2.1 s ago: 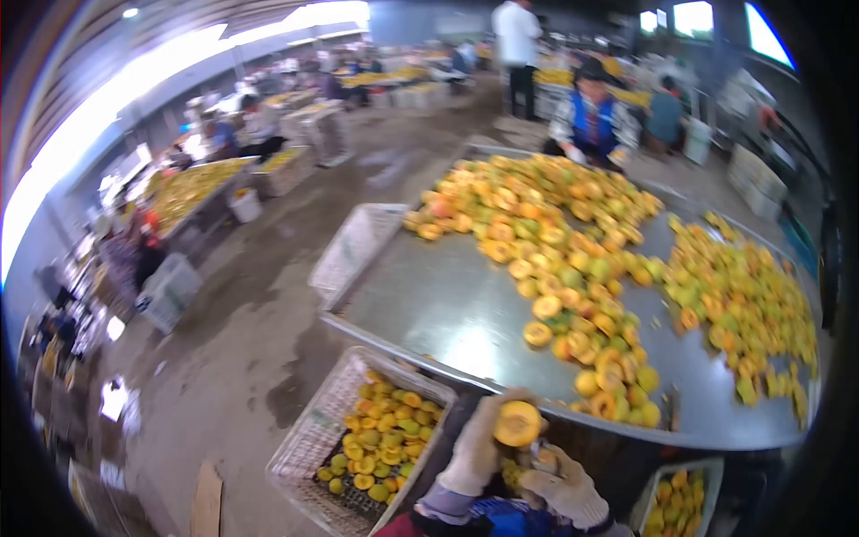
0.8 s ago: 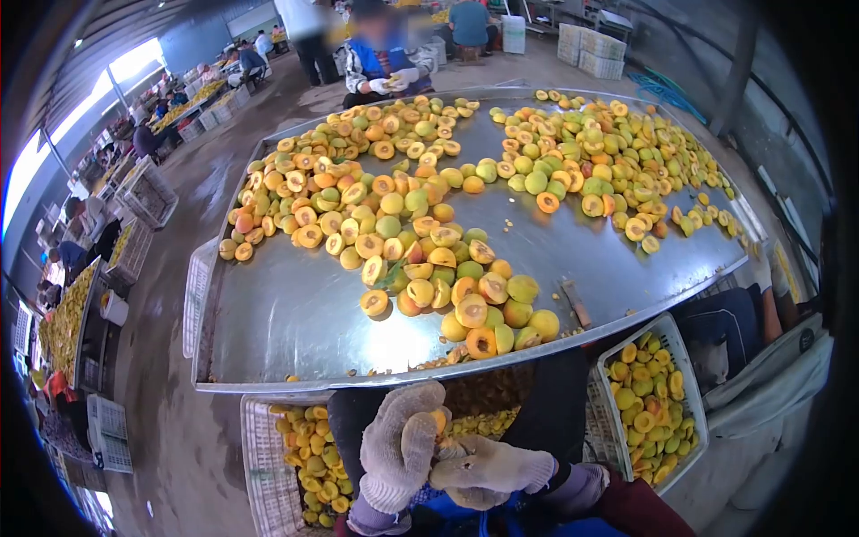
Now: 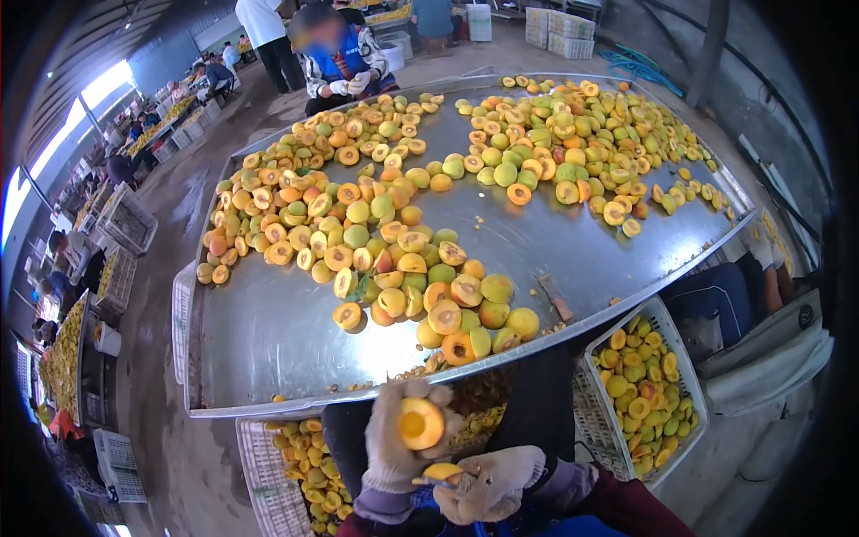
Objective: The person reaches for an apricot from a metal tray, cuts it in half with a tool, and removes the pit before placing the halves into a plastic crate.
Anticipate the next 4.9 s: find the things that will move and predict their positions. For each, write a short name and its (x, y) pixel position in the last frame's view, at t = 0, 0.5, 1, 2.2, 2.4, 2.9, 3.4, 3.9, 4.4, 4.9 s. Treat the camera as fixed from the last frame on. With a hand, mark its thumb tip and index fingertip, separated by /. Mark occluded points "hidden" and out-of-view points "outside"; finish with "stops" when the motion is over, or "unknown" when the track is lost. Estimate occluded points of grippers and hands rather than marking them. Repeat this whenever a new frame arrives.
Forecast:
metal pitting tool: (438, 481) (469, 441) (491, 416) hidden hidden (427, 441) (427, 426) (437, 431) (438, 441) (438, 450)
yellow apricot half: hidden hidden hidden (456, 387) (460, 397) (399, 390) (405, 413) (421, 408) (431, 428) hidden
left hand: (382, 382)/(426, 392) (493, 357)/(489, 338) (492, 342)/(492, 332) (472, 392)/(457, 361) (471, 391)/(456, 363) (371, 377)/(391, 351) (359, 403)/(399, 373) (414, 418)/(408, 374) (430, 439)/(443, 401) (305, 419)/(297, 410)
right hand: (458, 502)/(441, 506) (481, 463)/(489, 471) (490, 445)/(495, 451) (452, 453)/(459, 441) (449, 451)/(459, 429) (423, 462)/(437, 440) (417, 453)/(430, 433) (426, 465)/(430, 470) (445, 490)/(451, 497) (448, 473)/(464, 482)

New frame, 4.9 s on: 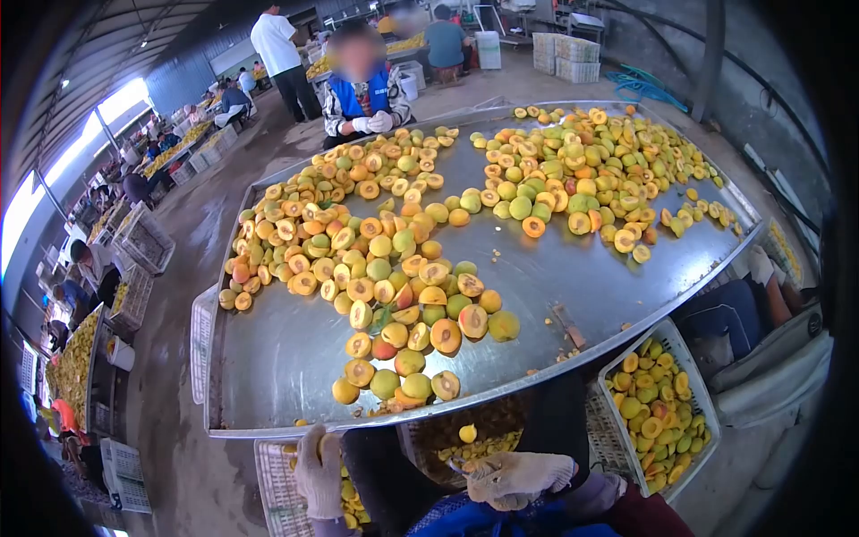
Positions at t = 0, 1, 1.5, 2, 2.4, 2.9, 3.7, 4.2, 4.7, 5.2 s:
metal pitting tool: (460, 469) (437, 442) (445, 437) (452, 433) (456, 432) (456, 434) (444, 470) (435, 494) (436, 469) (441, 460)
yellow-green apricot half: (385, 384) (394, 393) (423, 423) (430, 424) (434, 420) (450, 417) (459, 421) (463, 423) (413, 427) hidden
left hand: (330, 442)/(322, 433) (351, 375)/(392, 362) (379, 387)/(438, 393) (410, 398)/(448, 399) (397, 410)/(424, 388) (428, 423)/(436, 394) (487, 430)/(486, 404) (434, 389)/(466, 389) (418, 429)/(413, 404) (329, 434)/(318, 421)
right hand: (469, 489)/(484, 497) (443, 468)/(448, 470) (436, 462)/(443, 441) (440, 465)/(447, 440) (443, 462)/(451, 443) (447, 462)/(451, 463) (473, 482)/(459, 488) (457, 521)/(444, 524) (435, 485)/(450, 477) (438, 482)/(454, 481)

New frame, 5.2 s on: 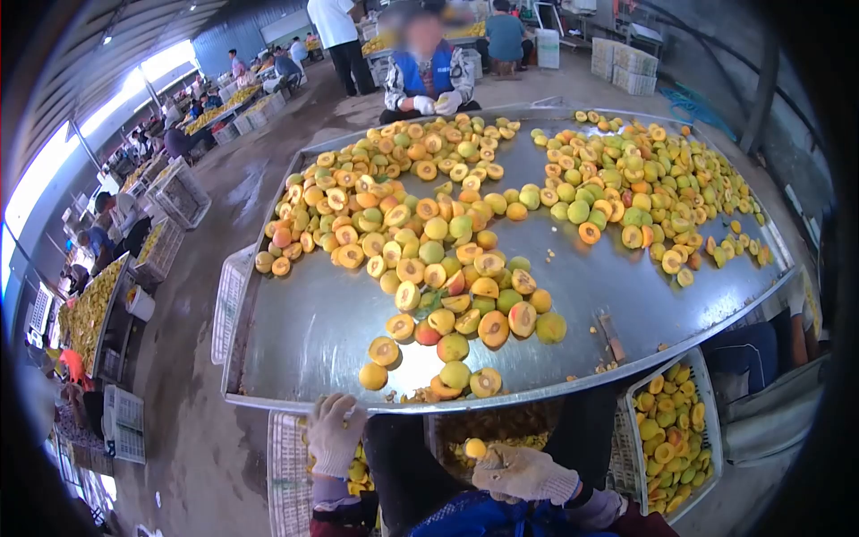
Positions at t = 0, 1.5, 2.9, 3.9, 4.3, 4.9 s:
metal pitting tool: (481, 458) (488, 441) (497, 478) (491, 432) (495, 432) (518, 446)
small yellow apricot half: (373, 376) (484, 423) (513, 424) hidden hidden hidden
yellow apricot half: (384, 352) (384, 352) (384, 352) (421, 366) (490, 417) (532, 422)
left hand: (360, 416)/(351, 401) (444, 403)/(472, 381) (492, 386)/(527, 391) (420, 355)/(420, 346) (466, 394)/(486, 385) (531, 421)/(524, 398)
right hand: (475, 480)/(489, 481) (474, 469)/(493, 443) (513, 494)/(491, 503) (488, 463)/(483, 459) (481, 465)/(489, 445) (508, 476)/(508, 486)

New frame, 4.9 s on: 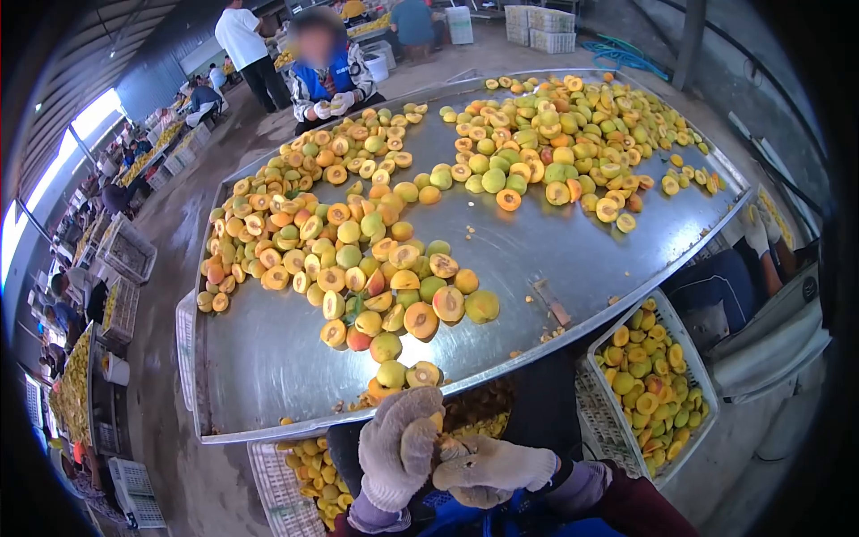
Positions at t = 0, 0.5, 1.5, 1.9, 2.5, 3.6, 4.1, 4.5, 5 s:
metal pitting tool: (443, 444) (448, 448) (460, 456) (457, 456) (448, 471) (431, 440) (424, 450) (418, 458) (411, 468)
yellow apricot half: (435, 423) (446, 428) (467, 437) (464, 443) (424, 432) hidden hidden hidden hidden
yellow-green apricot half: (385, 348) (385, 348) (385, 348) (385, 348) (385, 348) (352, 357) (431, 409) (407, 415) (378, 421)
left hand: (433, 423)/(428, 397) (457, 417)/(451, 394) (456, 427)/(472, 411) (423, 422)/(461, 413) (386, 393)/(421, 386) (345, 358)/(350, 336) (455, 411)/(431, 384) unknown
right hand: (435, 477)/(444, 485) (446, 473)/(447, 483) (464, 483)/(457, 497) (468, 480)/(461, 499) (473, 506)/(456, 511) (438, 462)/(448, 471) (434, 466)/(432, 464) unknown

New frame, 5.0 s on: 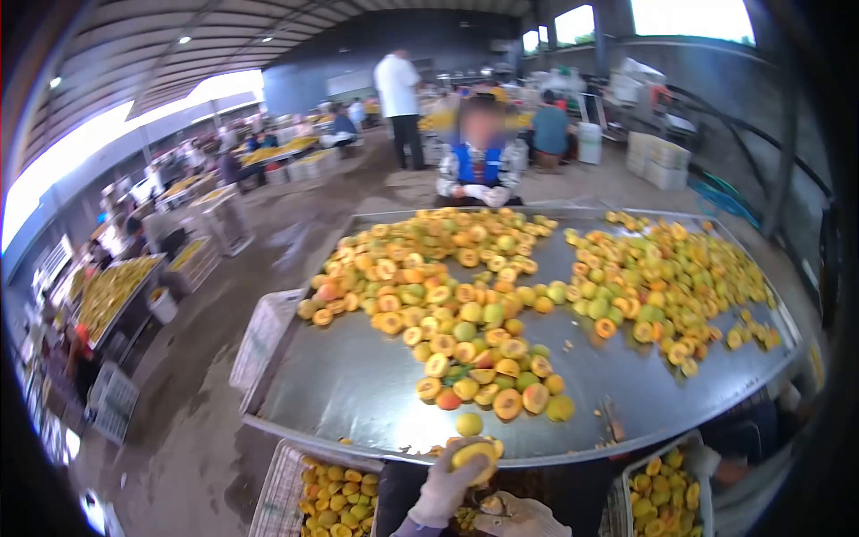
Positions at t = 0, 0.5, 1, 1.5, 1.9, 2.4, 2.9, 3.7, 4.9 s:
metal pitting tool: (485, 505) (495, 491) (507, 491) (511, 500) (514, 507) (517, 515) (507, 494) (519, 485) hidden
yellow-green apricot half: (474, 462) (487, 470) (511, 472) (516, 482) (520, 490) (504, 473) hidden hidden hidden
greenish apricot half: (468, 424) (468, 424) (468, 424) (468, 424) (468, 424) (468, 424) (476, 422) (514, 471) (540, 477)
left hand: (482, 458)/(480, 442) (462, 446)/(489, 444) (493, 472)/(502, 445) (546, 476)/(546, 452) (548, 489)/(556, 471) (491, 454)/(509, 452) (474, 435)/(476, 416) (511, 444)/(526, 449) (560, 475)/(564, 460)
right hand: (479, 518)/(488, 509) (483, 512)/(492, 501) (496, 511)/(491, 513) (517, 521)/(506, 532) (536, 520)/(517, 532) (523, 530)/(502, 534) (504, 516)/(508, 526) (505, 506)/(517, 495) (544, 505)/(545, 525)

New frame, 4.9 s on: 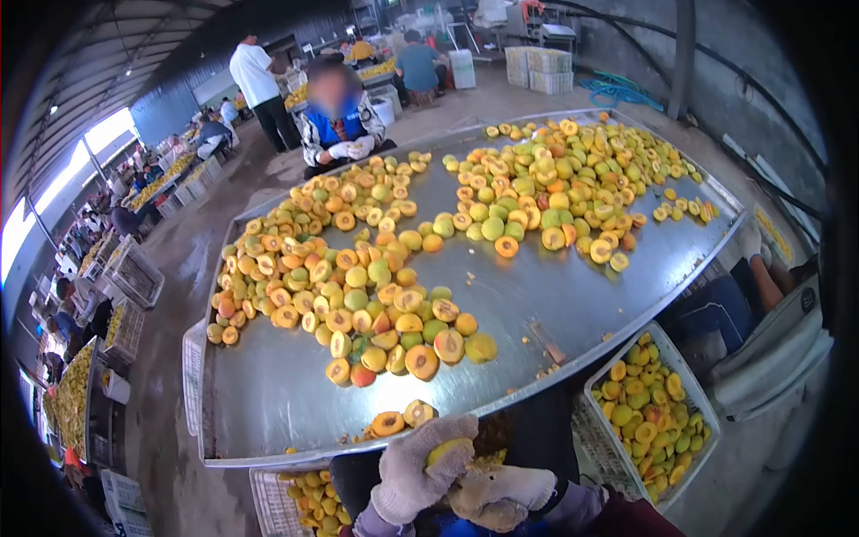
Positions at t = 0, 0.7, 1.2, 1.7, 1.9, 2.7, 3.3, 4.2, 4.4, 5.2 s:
metal pitting tool: hidden (461, 474) (462, 479) (462, 484) (462, 487) (427, 472) (422, 454) (447, 476) (443, 482) hidden
greenish apricot half: (450, 452) (453, 451) (454, 462) (467, 463) (467, 463) hidden hidden hidden hidden hidden
orange apricot half: (387, 423) (387, 423) (387, 423) (387, 423) (387, 423) (387, 423) (397, 433) (435, 456) (445, 464) (464, 474)
left hand: (468, 448)/(469, 429) (473, 448)/(478, 428) (472, 457)/(475, 438) (446, 453)/(473, 442) (457, 462)/(470, 441) (349, 440)/(339, 434) (374, 416)/(388, 402) (427, 467)/(428, 435) (434, 461)/(445, 445) (461, 489)/(464, 458)
right hand: (457, 488)/(472, 507) (470, 499)/(461, 512) (470, 499)/(469, 518) (471, 500)/(450, 517) (473, 503)/(447, 519) (428, 494)/(431, 499) (417, 481)/(425, 470) (434, 501)/(439, 508) (444, 509)/(444, 519) (456, 505)/(454, 516)

